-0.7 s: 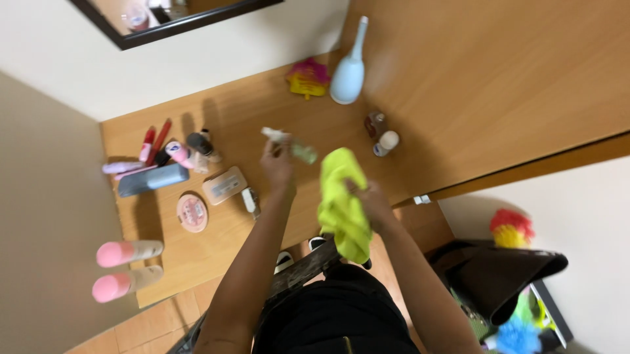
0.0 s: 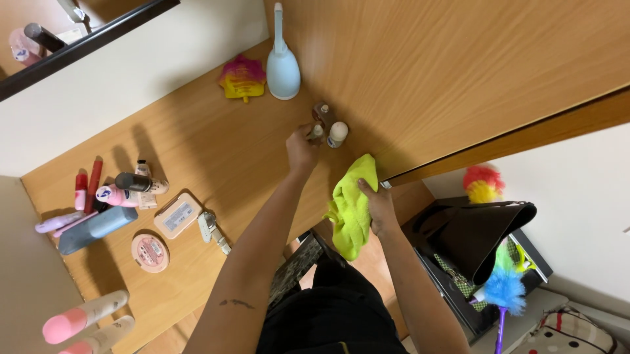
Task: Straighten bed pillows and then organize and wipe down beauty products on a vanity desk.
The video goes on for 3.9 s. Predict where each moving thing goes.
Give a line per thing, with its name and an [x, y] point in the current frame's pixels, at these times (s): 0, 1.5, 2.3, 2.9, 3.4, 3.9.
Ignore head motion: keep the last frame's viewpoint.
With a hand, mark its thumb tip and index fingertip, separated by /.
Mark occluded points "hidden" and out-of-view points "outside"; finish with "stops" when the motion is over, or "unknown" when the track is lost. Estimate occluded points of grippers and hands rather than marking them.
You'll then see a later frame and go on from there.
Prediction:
neon yellow cloth: [352, 206] [255, 216] [186, 223] [191, 223] [221, 183] [223, 191]
small green spray bottle: [316, 132] [263, 174] stops
peach rectangular compact case: [178, 215] [138, 212] hidden hidden [215, 208] [198, 229]
left hand: [320, 139]/[317, 123] [160, 226]/[134, 213] [179, 219]/[195, 203] [176, 215]/[194, 201] [187, 217]/[194, 200] [137, 243]/[146, 213]
right hand: [359, 181]/[359, 178] [226, 208]/[222, 204] [181, 221]/[178, 189] [186, 223]/[182, 195] [212, 178]/[213, 178] [228, 177]/[225, 171]

